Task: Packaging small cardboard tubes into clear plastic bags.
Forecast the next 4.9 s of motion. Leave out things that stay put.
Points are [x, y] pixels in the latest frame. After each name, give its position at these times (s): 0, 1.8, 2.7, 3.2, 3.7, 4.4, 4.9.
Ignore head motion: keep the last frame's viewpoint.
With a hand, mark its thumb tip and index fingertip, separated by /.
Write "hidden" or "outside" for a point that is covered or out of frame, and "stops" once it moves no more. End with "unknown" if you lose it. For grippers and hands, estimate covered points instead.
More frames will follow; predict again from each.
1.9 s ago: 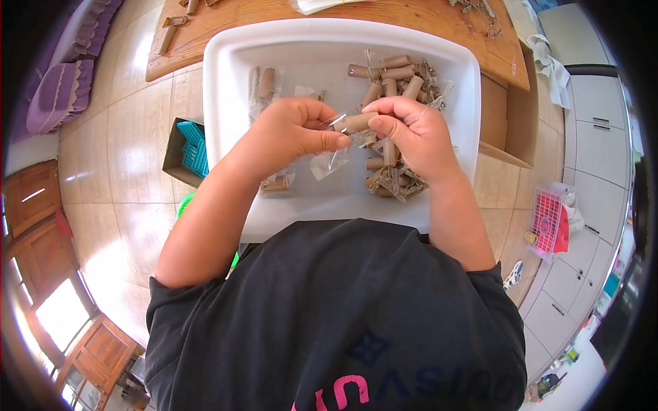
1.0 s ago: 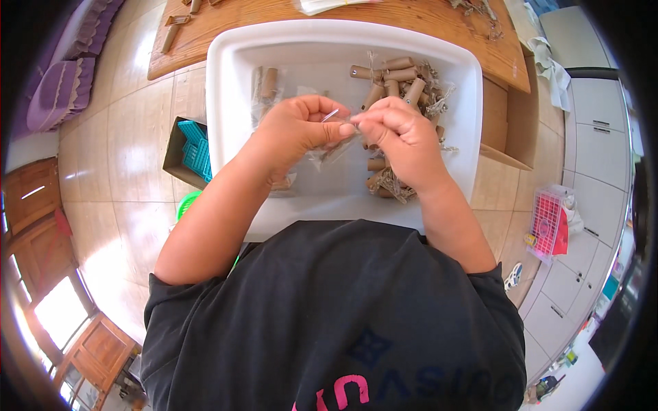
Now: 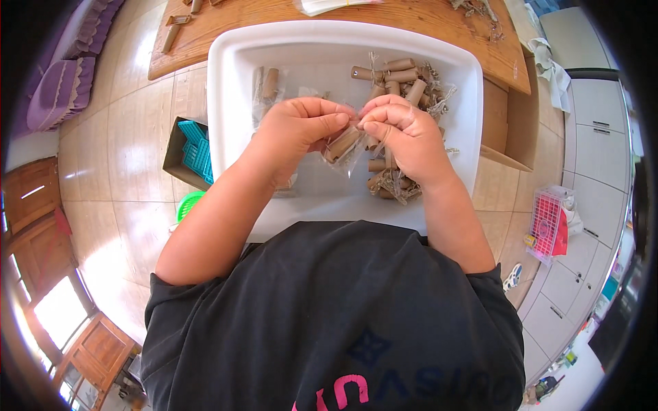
brown cardboard tube: [342, 144] [348, 138] [328, 137] stops
small clear plastic bag: [344, 149] [354, 138] [330, 136] stops
brown cardboard tube: [366, 74] [366, 74] [371, 75] [354, 70] [368, 115] [356, 95] [352, 94]
left hand: [345, 113]/[349, 113] [330, 112]/[339, 111] [350, 77]/[354, 70] [347, 84]/[347, 62] [360, 126]/[360, 106] [345, 98]/[353, 95] [344, 105]/[346, 92]
right hand: [367, 125]/[364, 122] [385, 107]/[382, 108] [433, 82]/[421, 83] [413, 92]/[411, 83] [376, 121]/[379, 109] [379, 109]/[379, 92] [367, 121]/[371, 89]

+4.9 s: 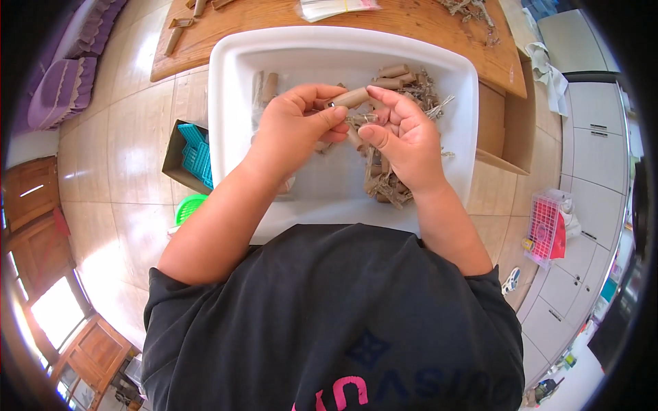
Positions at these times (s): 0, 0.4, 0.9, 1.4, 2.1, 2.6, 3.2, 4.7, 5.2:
brown cardboard tube: [351, 99] [346, 96] [358, 112] [358, 112] [378, 99] [392, 94] [359, 124] [344, 135] [344, 133]
small clear plastic bag: hidden hidden hidden hidden hidden [332, 107] [328, 155] [350, 138] [348, 137]
left hand: [342, 109]/[345, 96] [341, 102]/[344, 97] [350, 119]/[352, 105] outside [298, 21]/[287, 23] [322, 111]/[314, 116] [348, 138]/[341, 128] [345, 107]/[355, 107] [346, 110]/[353, 107]
right hand: [364, 125]/[369, 94] [382, 115]/[382, 96] [370, 120]/[367, 96] [372, 113]/[368, 99] [385, 108]/[384, 93] [401, 107]/[406, 87] [371, 126]/[366, 108] [374, 116]/[368, 99] [363, 123]/[361, 113]

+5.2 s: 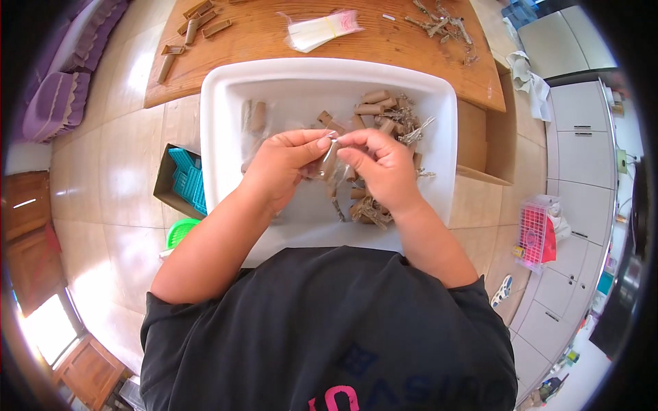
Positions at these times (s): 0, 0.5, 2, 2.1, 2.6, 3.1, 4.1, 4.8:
brown cardboard tube: [328, 160] [332, 160] [329, 164] [331, 165] [332, 166] [333, 163] [282, 111] [282, 111]
small clear plastic bag: [332, 164] [336, 163] [338, 161] [340, 161] [336, 163] [338, 160] [285, 115] [285, 115]
left hand: [329, 138]/[336, 135] [318, 124]/[325, 127] [325, 139]/[333, 139] [323, 137]/[329, 136] [312, 139]/[321, 136] [324, 138]/[318, 127] [336, 187]/[332, 175] [295, 104]/[304, 114]
right hand: [345, 150]/[343, 140] [345, 150]/[346, 148] [400, 115]/[394, 113] [377, 126]/[370, 124] [360, 138]/[356, 138] [347, 144]/[344, 139] [415, 119]/[406, 152] [383, 125]/[377, 123]

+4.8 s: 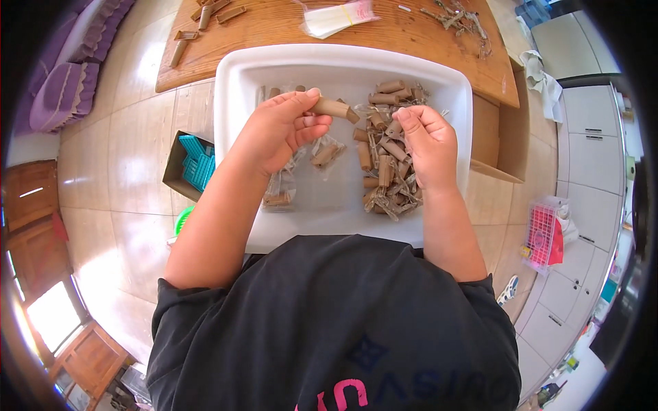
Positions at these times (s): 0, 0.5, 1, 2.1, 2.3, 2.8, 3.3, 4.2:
brown cardboard tube: [330, 107] [338, 115] [358, 129] [352, 133] [352, 135] [383, 108] [377, 113] [390, 104]
bundle of clear plastic bags: [337, 18] [337, 18] [337, 18] [341, 19] [341, 16] [309, 34] [301, 37] [324, 32]
left hand: [311, 90]/[319, 101] [320, 96]/[327, 106] [341, 120]/[343, 115] [321, 16]/[297, 13] [309, 21]/[301, 21] [290, 27]/[288, 24] [275, 27]/[273, 31] [301, 99]/[295, 96]
right hand: [399, 114]/[393, 113] [392, 113]/[384, 99] [403, 108]/[393, 109] [368, 138]/[368, 129] [368, 139]/[368, 129] [396, 115]/[397, 102] [390, 121]/[390, 106] [400, 121]/[405, 104]

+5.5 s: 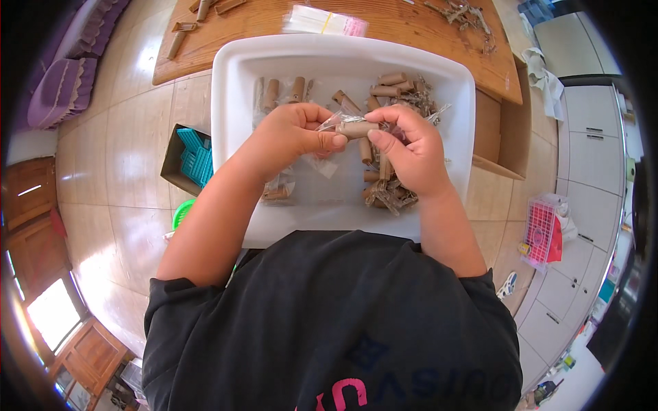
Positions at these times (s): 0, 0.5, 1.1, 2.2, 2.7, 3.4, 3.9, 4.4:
brown cardboard tube: [358, 128] [357, 132] [340, 145] [348, 151] [347, 148] [355, 141] [349, 147] hidden
small clear plastic bag: [327, 154] [329, 159] [342, 148] [347, 152] [347, 148] [347, 140] [347, 146] hidden
left hand: [345, 140]/[338, 129] [347, 147]/[346, 134] [345, 129]/[347, 129] [342, 125]/[350, 119] [346, 127]/[352, 122] [334, 114]/[339, 113] [329, 122]/[335, 119] [324, 139]/[333, 127]
right hand: [373, 137]/[373, 120] [371, 130]/[366, 113] [372, 119]/[368, 113] [376, 115]/[380, 111] [427, 97]/[426, 96] [374, 115]/[370, 117] [364, 119]/[359, 130] [561, 180]/[565, 179]

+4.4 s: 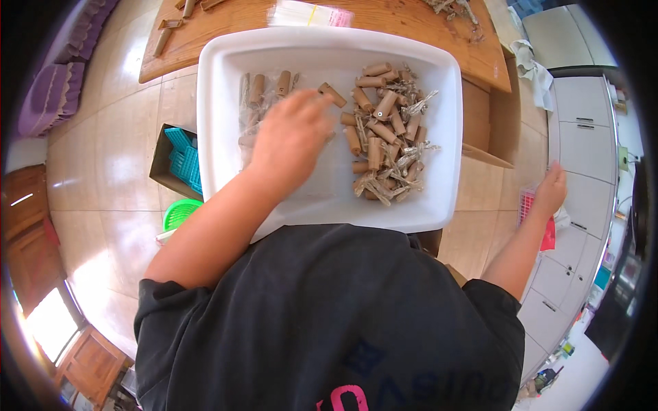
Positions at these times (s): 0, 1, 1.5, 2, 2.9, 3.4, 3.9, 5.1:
brown cardboard tube: hidden hidden [342, 116] [313, 85] [321, 102] [309, 91] [317, 96] [340, 105]
left hand: [310, 132]/[319, 119] [345, 119]/[336, 84] [337, 121]/[339, 107] [302, 93]/[304, 79] [315, 97]/[315, 94] [310, 94]/[304, 81] [316, 97]/[309, 89] [291, 23]/[273, 3]
right hand: [551, 166]/[555, 166] [353, 134]/[349, 110] [349, 124]/[359, 109] [344, 130]/[358, 103] [354, 137]/[347, 133] [341, 124]/[339, 120] [346, 125]/[349, 117] [355, 108]/[348, 98]

